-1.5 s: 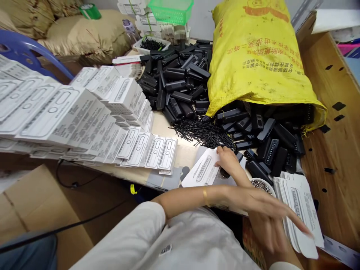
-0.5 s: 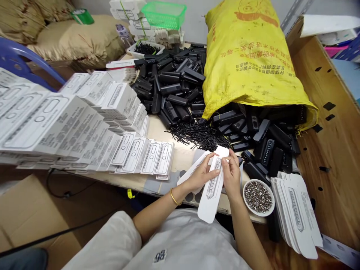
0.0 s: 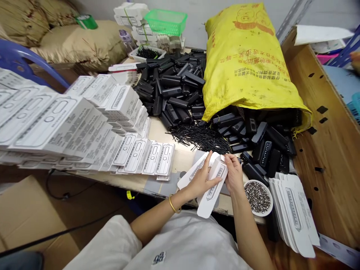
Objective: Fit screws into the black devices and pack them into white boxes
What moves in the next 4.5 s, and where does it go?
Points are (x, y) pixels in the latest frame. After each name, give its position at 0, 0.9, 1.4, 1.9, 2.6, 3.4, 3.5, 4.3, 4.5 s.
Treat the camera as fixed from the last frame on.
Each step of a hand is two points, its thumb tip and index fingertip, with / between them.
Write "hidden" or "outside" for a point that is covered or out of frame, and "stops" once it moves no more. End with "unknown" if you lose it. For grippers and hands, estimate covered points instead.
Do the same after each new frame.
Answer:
white cardboard box: (213, 187) (206, 161) (212, 171) (205, 163) (210, 164) (225, 163) (222, 164) (212, 148) (213, 149)
black plastic device: hidden (231, 169) (240, 162) (214, 153) (215, 158) hidden hidden hidden hidden
left hand: (222, 178)/(209, 150) (212, 168)/(208, 154) (213, 179)/(217, 159) (210, 169)/(207, 147) (211, 170)/(212, 149) (223, 171)/(231, 154) (218, 173)/(223, 156) (218, 154)/(223, 150) (218, 154)/(226, 153)
right hand: (226, 156)/(225, 159) (232, 177)/(221, 171) (248, 163)/(251, 151) (225, 150)/(226, 154) (249, 155)/(243, 151) (256, 159)/(243, 157) (249, 158)/(240, 156) (232, 160)/(230, 156) (229, 161)/(228, 156)

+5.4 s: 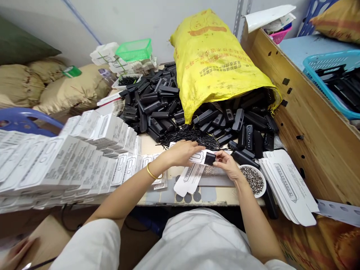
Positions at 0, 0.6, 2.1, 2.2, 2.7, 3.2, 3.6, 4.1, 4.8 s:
white cardboard box: (197, 156) (202, 158) (193, 161) (192, 158) (196, 159) (184, 156) (155, 167) stops
black plastic device: (210, 158) (211, 154) (197, 156) hidden hidden hidden hidden hidden hidden
black plastic device: hidden hidden hidden hidden hidden hidden hidden (199, 130) (196, 156)
left hand: (191, 161)/(204, 149) (197, 165)/(205, 148) (202, 165)/(193, 146) (203, 164)/(191, 146) (204, 165)/(195, 146) (186, 161)/(179, 148) (183, 146)/(182, 138) (198, 135)/(201, 128) (194, 151)/(197, 152)
right hand: (212, 162)/(214, 156) (213, 155)/(215, 148) (196, 153)/(196, 151) (193, 156)/(192, 154) (198, 157)/(196, 152) (209, 159)/(207, 153) (246, 176)/(247, 178) (239, 164)/(240, 164) (217, 161)/(215, 162)

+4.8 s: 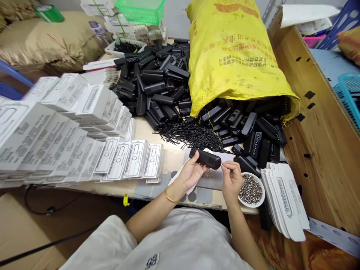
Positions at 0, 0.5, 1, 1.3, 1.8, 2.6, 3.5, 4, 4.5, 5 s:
white cardboard box: (177, 178) (177, 178) (177, 178) (192, 168) (190, 170) (202, 189) (214, 183) (194, 165) (194, 160) (197, 158)
black plastic device: (205, 158) (206, 159) (227, 171) (215, 155) (220, 148) (220, 148) (220, 148) (218, 165) (194, 156) hidden
left hand: (199, 150)/(202, 151) (202, 150)/(204, 151) (228, 173)/(230, 164) (205, 170)/(202, 149) (199, 172)/(196, 152) (210, 163)/(204, 152) (216, 185)/(215, 163) (198, 171)/(203, 156) (198, 163)/(195, 144) (198, 160)/(201, 142)
right hand: (224, 166)/(222, 166) (224, 168)/(221, 169) (253, 168)/(251, 165) (212, 163)/(211, 160) (209, 158)/(211, 160) (214, 159)/(214, 156) (222, 153)/(219, 151) (220, 163)/(216, 159) (215, 146)/(215, 148) (226, 150)/(222, 153)

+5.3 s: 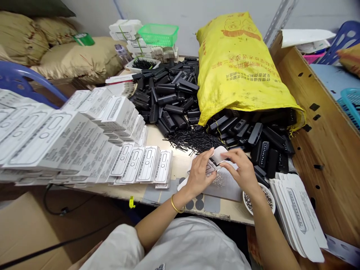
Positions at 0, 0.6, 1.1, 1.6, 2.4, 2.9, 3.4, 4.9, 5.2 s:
white cardboard box: (213, 165) (208, 164) (175, 152) (161, 162) stops
black plastic device: hidden hidden hidden hidden (219, 159) (220, 165) (218, 165) (242, 172) (269, 191)
left hand: (212, 170)/(214, 151) (214, 168)/(205, 148) (181, 155)/(176, 142) (235, 153)/(238, 149) (212, 150)/(217, 151) (211, 156)/(219, 156) (212, 155)/(215, 155) (250, 164)/(247, 170) (227, 164)/(224, 171)
right hand: (223, 161)/(224, 155) (212, 160)/(208, 159) (243, 178)/(239, 174) (259, 194)/(257, 196) (240, 174)/(238, 174) (236, 172)/(235, 173) (235, 177)/(233, 174) (262, 173)/(259, 165) (269, 179)/(279, 176)

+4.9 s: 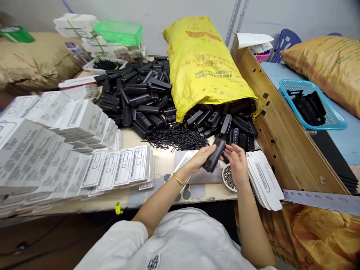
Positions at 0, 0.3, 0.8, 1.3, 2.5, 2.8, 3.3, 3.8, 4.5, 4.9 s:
white cardboard box: (186, 161) (186, 161) (186, 161) (186, 161) (189, 166) (199, 178) (204, 181) (196, 183) (189, 158) (190, 165)
black plastic device: (214, 154) (229, 161) (221, 161) (214, 159) (213, 158) (213, 158) (213, 158) (213, 158) (213, 151) (202, 161)
left hand: (219, 147)/(220, 154) (203, 152)/(203, 159) (206, 168)/(207, 160) (186, 157)/(187, 154) (194, 169)/(192, 156) (203, 168)/(211, 165) (207, 165)/(198, 150) (205, 168)/(192, 150) (188, 163)/(183, 152) (191, 171)/(193, 158)
right hand: (230, 153)/(229, 148) (231, 153)/(239, 150) (234, 154)/(237, 150) (215, 155)/(218, 156) (200, 154)/(203, 155) (213, 155)/(217, 155) (209, 154)/(209, 153) (208, 156)/(203, 158) (212, 159)/(212, 150) (206, 150)/(205, 155)

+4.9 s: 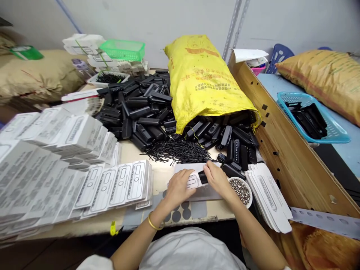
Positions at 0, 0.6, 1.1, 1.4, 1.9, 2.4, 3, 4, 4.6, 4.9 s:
white cardboard box: (191, 180) (184, 166) (193, 170) (191, 174) (190, 173) (90, 184) (91, 187) stops
black plastic device: (204, 177) (188, 159) (194, 167) (196, 170) hidden hidden hidden hidden hidden hidden
black plastic device: hidden hidden hidden hidden hidden (194, 130) (193, 133) (196, 170) (201, 170) (200, 155)
left hand: (192, 186)/(194, 172) (191, 172)/(186, 155) (200, 176)/(193, 157) (201, 180)/(195, 160) (203, 177)/(196, 161) (133, 160)/(123, 151) (195, 140)/(194, 139) (199, 167)/(197, 166) (208, 174)/(202, 164) (205, 154)/(199, 149)
right hand: (207, 163)/(207, 168) (216, 151)/(213, 150) (202, 164)/(201, 158) (198, 166)/(197, 164) (196, 176)/(193, 168) (233, 182)/(231, 182) (239, 183)/(238, 186) (211, 177)/(209, 177) (233, 180)/(234, 172) (254, 181)/(254, 178)

